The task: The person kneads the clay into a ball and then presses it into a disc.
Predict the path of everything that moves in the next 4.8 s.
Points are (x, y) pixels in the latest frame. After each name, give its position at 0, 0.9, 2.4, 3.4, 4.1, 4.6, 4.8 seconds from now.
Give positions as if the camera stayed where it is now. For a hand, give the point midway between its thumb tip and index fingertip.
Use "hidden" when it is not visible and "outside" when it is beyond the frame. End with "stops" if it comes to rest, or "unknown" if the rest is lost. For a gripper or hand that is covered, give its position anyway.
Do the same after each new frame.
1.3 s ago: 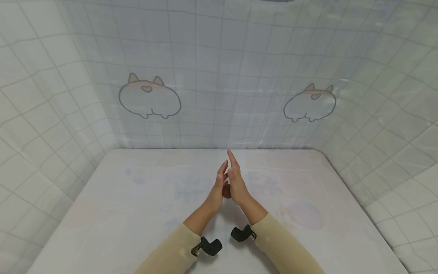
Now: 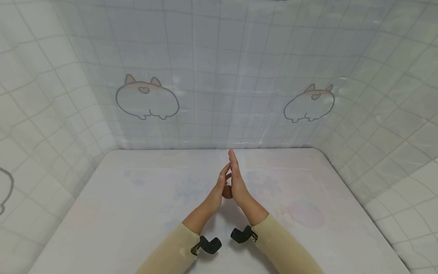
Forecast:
brown clay ball: (228, 192) (218, 193) (221, 195) (224, 190) (221, 189) (228, 189) (229, 190)
left hand: (220, 168) (197, 158) (209, 164) (213, 163) (209, 159) (220, 167) (221, 167)
right hand: (228, 158) (215, 174) (219, 173) (220, 161) (220, 166) (227, 155) (227, 154)

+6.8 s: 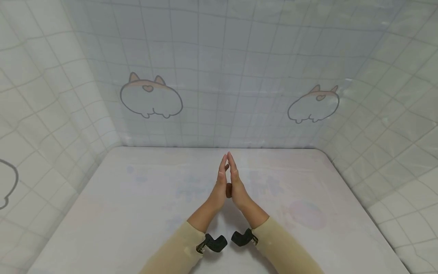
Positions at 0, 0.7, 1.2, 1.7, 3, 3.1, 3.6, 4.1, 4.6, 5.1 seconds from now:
left hand: (216, 162) (210, 160) (220, 169) (213, 164) (223, 167) (221, 166) (216, 162) (220, 166) (224, 173) (221, 170)
right hand: (227, 161) (224, 170) (227, 163) (222, 168) (228, 162) (227, 164) (227, 170) (233, 167) (236, 158) (230, 162)

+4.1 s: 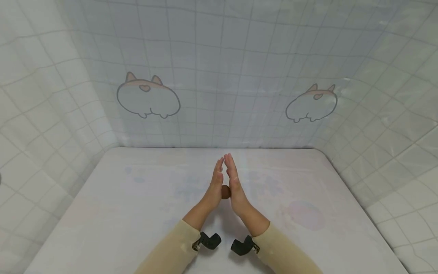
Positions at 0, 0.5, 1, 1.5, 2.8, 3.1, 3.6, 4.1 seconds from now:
left hand: (215, 165) (219, 172) (215, 168) (211, 161) (208, 159) (208, 159) (216, 166) (201, 158)
right hand: (227, 165) (230, 156) (224, 161) (224, 169) (223, 168) (226, 167) (227, 159) (216, 172)

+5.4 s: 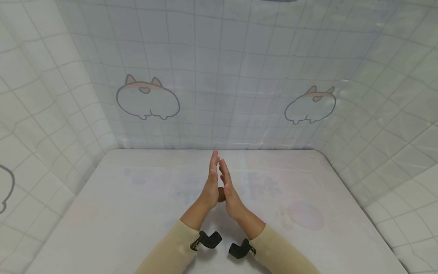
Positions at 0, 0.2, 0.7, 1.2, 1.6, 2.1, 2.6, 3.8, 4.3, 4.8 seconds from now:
brown clay ball: (222, 194) (224, 195) (227, 196) (224, 196) (223, 196) (231, 188) (247, 180) hidden hidden hidden
left hand: (208, 160) (213, 162) (217, 170) (211, 166) (206, 165) (206, 163) (197, 160) (189, 184) stops
right hand: (220, 172) (223, 171) (225, 164) (222, 167) (221, 167) (228, 161) (237, 156) (242, 178) (237, 180) unknown

